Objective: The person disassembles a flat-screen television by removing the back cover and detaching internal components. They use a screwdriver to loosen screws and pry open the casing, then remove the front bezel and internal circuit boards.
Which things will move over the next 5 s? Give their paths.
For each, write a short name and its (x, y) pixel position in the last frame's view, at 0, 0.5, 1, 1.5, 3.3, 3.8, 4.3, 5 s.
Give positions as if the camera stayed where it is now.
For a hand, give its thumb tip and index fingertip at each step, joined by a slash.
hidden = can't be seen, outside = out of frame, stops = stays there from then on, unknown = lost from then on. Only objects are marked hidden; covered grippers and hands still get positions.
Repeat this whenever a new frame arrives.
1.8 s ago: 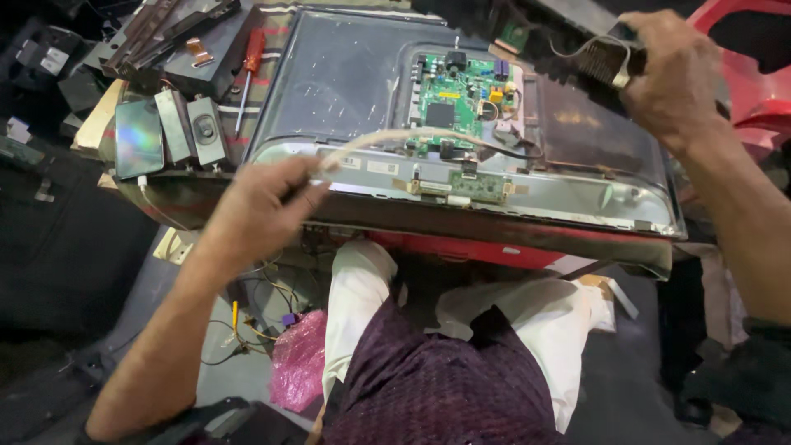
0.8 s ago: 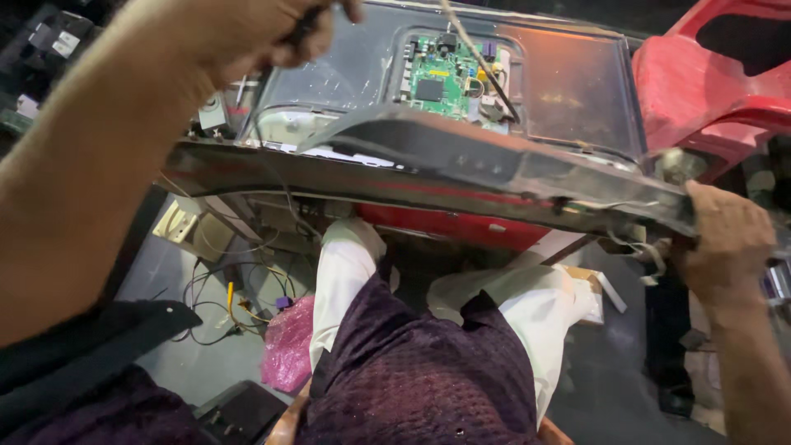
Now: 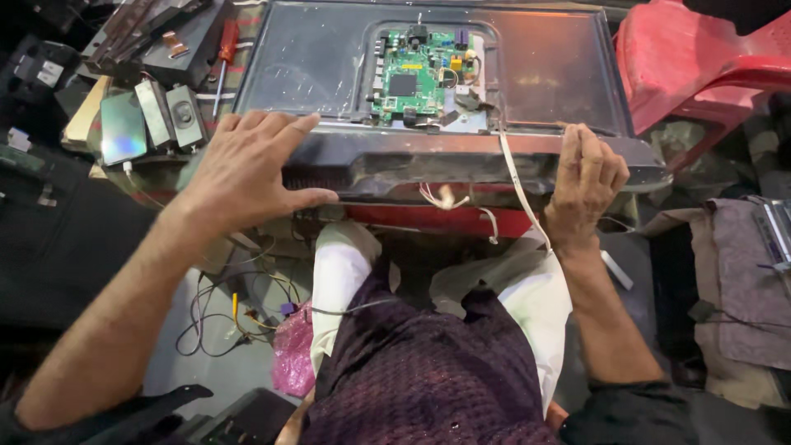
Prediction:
long black plastic TV cover: (439, 167) (396, 142) (320, 154) (244, 169) hidden (285, 34) (343, 40) (404, 46)
black power cord with white taped section: (519, 185) (519, 185) (514, 183) (641, 144) (612, 153) stops
left hand: (333, 202)/(315, 110) (300, 187)/(292, 98) (205, 205)/(207, 109) (87, 272)/outside unknown
right hand: (563, 164)/(574, 126) (536, 182)/(562, 125) (507, 221)/(534, 197) (629, 185)/(626, 198) (640, 210)/(653, 206) (420, 210)/(446, 156) (476, 168)/(528, 138) (564, 133)/(610, 73)

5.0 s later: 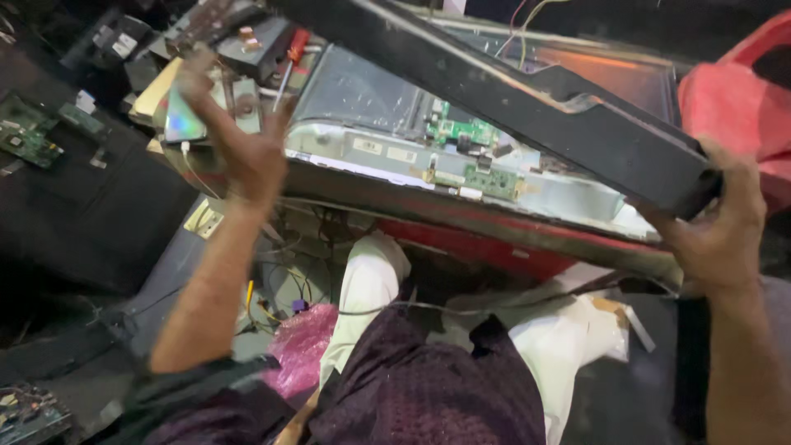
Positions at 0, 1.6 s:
long black plastic TV cover: (476, 87) (479, 178)
left hand: (300, 100)/(206, 60) (311, 169)/(304, 114)
right hand: (629, 202)/(694, 151) (664, 244)/(677, 195)

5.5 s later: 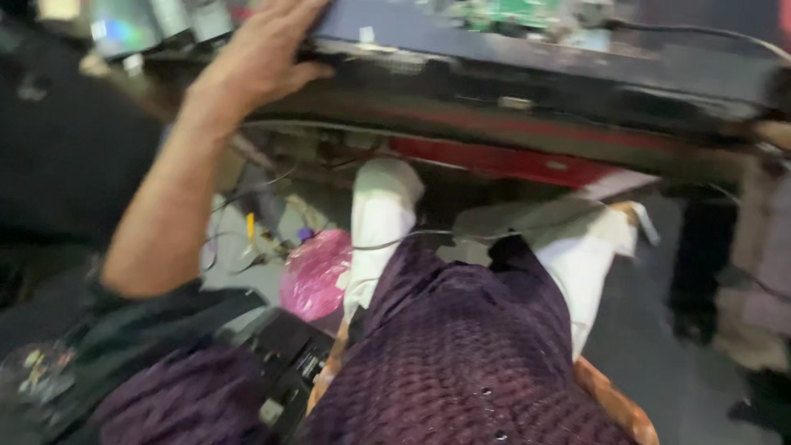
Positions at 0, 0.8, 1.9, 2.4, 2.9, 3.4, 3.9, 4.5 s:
long black plastic TV cover: (519, 72) (532, 93) (524, 91) (531, 90) (531, 87) (529, 85) (516, 90) (528, 90)
left hand: (325, 73)/outside (363, 95)/(342, 18) (361, 94)/(344, 18) (365, 93)/(344, 18) (474, 118)/(484, 23) (501, 119)/(515, 45) stops

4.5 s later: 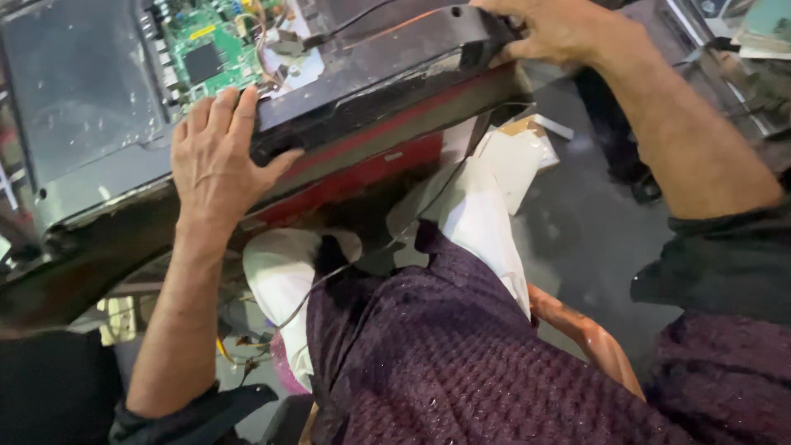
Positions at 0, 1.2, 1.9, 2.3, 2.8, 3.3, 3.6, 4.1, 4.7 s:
long black plastic TV cover: (282, 124) (198, 135) (98, 130) stops
orange-handled screwdriver: (5, 183) (5, 183) outside outside outside outside outside outside outside
left hand: (297, 152)/(251, 86) (124, 172)/(84, 159) outside outside outside outside outside outside outside

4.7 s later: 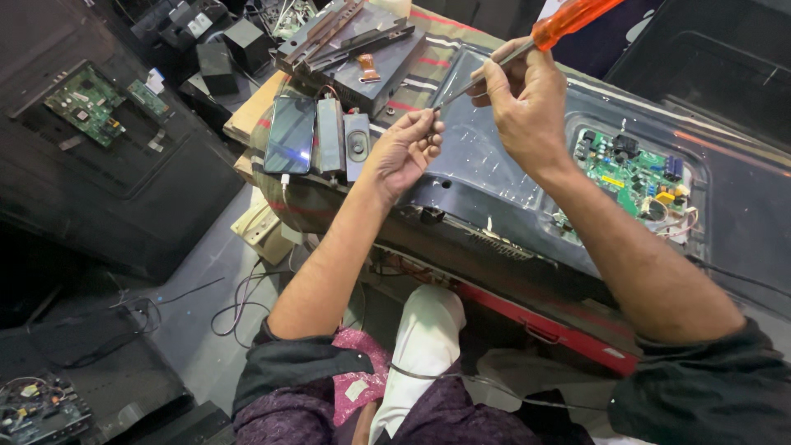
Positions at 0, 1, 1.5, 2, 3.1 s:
orange-handled screwdriver: (534, 42) (397, 116) (348, 133) (341, 139) (375, 150)
small screw: (435, 110) (397, 167) (377, 197) (373, 196) hidden
left hand: (426, 115)/(433, 116) (371, 204)/(369, 197) (401, 211)/(385, 203) (402, 207)/(387, 203) (395, 214)/(386, 209)
right hand: (488, 62)/(496, 59) (415, 134)/(416, 135) (389, 157)/(395, 154) (381, 160)/(378, 157) (381, 169)/(375, 166)

